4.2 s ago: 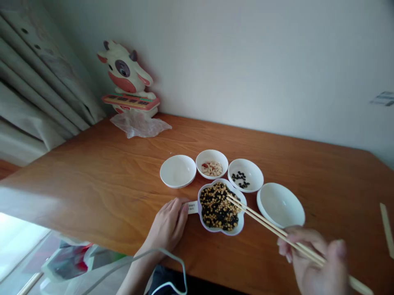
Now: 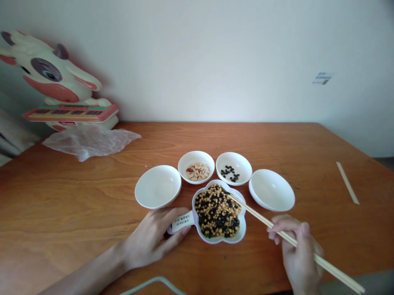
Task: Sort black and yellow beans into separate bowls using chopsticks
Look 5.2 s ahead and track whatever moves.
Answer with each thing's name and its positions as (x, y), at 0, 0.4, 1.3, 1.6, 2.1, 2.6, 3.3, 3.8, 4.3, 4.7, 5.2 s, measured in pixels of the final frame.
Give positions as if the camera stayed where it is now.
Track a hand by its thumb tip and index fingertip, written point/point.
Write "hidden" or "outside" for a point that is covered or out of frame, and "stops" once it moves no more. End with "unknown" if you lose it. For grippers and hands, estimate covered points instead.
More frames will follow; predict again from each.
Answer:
pair of wooden chopsticks: (281, 233) (281, 237) (279, 252) (276, 250) (289, 244) (300, 252) (280, 240) (281, 240) (286, 244) (282, 244) (285, 249)
right hand: (305, 230)/(276, 233) (320, 237)/(273, 236) (317, 265)/(266, 246) (313, 262)/(264, 242) (320, 239)/(275, 240) (325, 237)/(278, 235) (297, 226)/(261, 230) (315, 232)/(264, 230) (331, 243)/(270, 235) (327, 242)/(267, 234) (304, 234)/(264, 237)

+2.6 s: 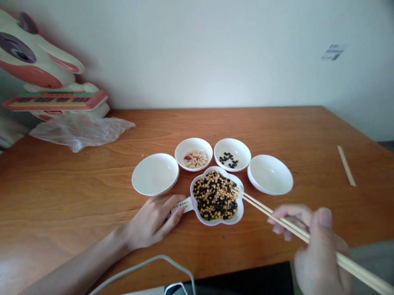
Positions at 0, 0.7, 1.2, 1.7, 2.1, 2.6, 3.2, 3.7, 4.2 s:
pair of wooden chopsticks: (295, 230) (277, 220) (277, 220) (282, 223) (279, 223) (281, 227) (282, 226) (275, 217) (274, 216)
right hand: (322, 216)/(275, 215) (294, 207)/(258, 212) (311, 212)/(261, 212) (327, 222)/(267, 216) (324, 221)/(263, 215) (301, 214)/(261, 217) (322, 226)/(263, 214) (319, 217)/(260, 210) (318, 212)/(260, 209)

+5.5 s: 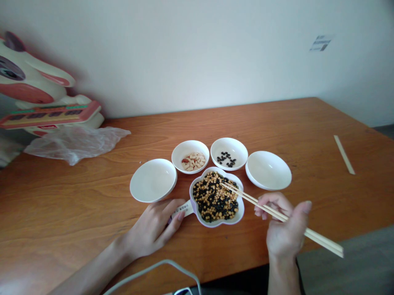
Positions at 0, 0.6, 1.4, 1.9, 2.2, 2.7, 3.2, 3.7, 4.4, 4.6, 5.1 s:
pair of wooden chopsticks: (271, 211) (269, 209) (259, 210) (260, 214) (259, 212) (260, 212) (255, 210) (254, 208) (253, 201) (249, 200) (244, 200)
right hand: (314, 204)/(259, 206) (301, 198)/(259, 205) (273, 198)/(250, 205) (293, 214)/(252, 208) (297, 215)/(250, 207) (280, 204)/(248, 205) (254, 195)/(245, 208) (263, 192)/(243, 204) (265, 189)/(246, 201) (263, 188)/(245, 201) (253, 190)/(240, 202)

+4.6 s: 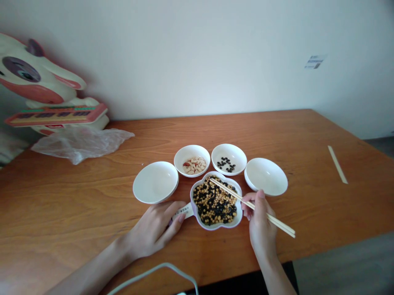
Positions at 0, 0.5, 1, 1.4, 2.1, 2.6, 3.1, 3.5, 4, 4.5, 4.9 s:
pair of wooden chopsticks: (247, 204) (243, 205) (248, 213) (246, 213) (246, 210) (246, 210) (245, 206) (246, 204) (245, 204) (245, 203) (243, 201)
right hand: (261, 193)/(244, 205) (252, 195)/(239, 207) (259, 204)/(241, 213) (255, 201)/(239, 212) (255, 199)/(238, 209) (258, 200)/(239, 209) (263, 195)/(241, 205) (266, 193)/(241, 203) (266, 192)/(241, 203) (264, 191)/(242, 203) (261, 189)/(241, 200)

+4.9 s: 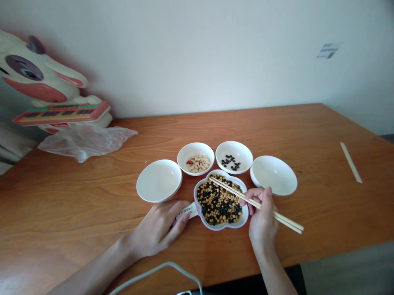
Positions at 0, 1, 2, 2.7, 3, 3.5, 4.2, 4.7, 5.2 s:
right hand: (269, 189)/(247, 200) (276, 195)/(247, 204) (281, 192)/(247, 202) (280, 192)/(247, 202) (277, 192)/(245, 201) (256, 187)/(243, 202) (260, 189)/(242, 202) (273, 192)/(242, 201) (268, 189)/(245, 201)

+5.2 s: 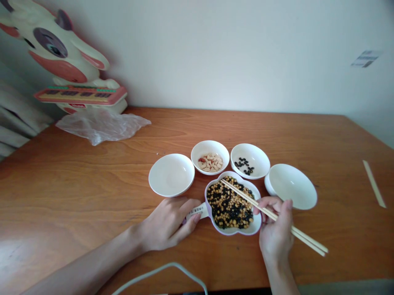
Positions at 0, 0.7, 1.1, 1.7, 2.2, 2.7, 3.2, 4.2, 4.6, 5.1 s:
pair of wooden chopsticks: (266, 211) (276, 232) (271, 229) (294, 249) (301, 264) (296, 262) (296, 258) (296, 257) (299, 259) (305, 260)
right hand: (291, 201)/(261, 209) (296, 225)/(267, 226) (286, 221)/(263, 226) (336, 248)/(290, 249) (361, 268)/(291, 260) (350, 265)/(286, 255) (346, 256)/(277, 248) (326, 252)/(277, 249) (329, 252)/(275, 248) (335, 248)/(279, 250)

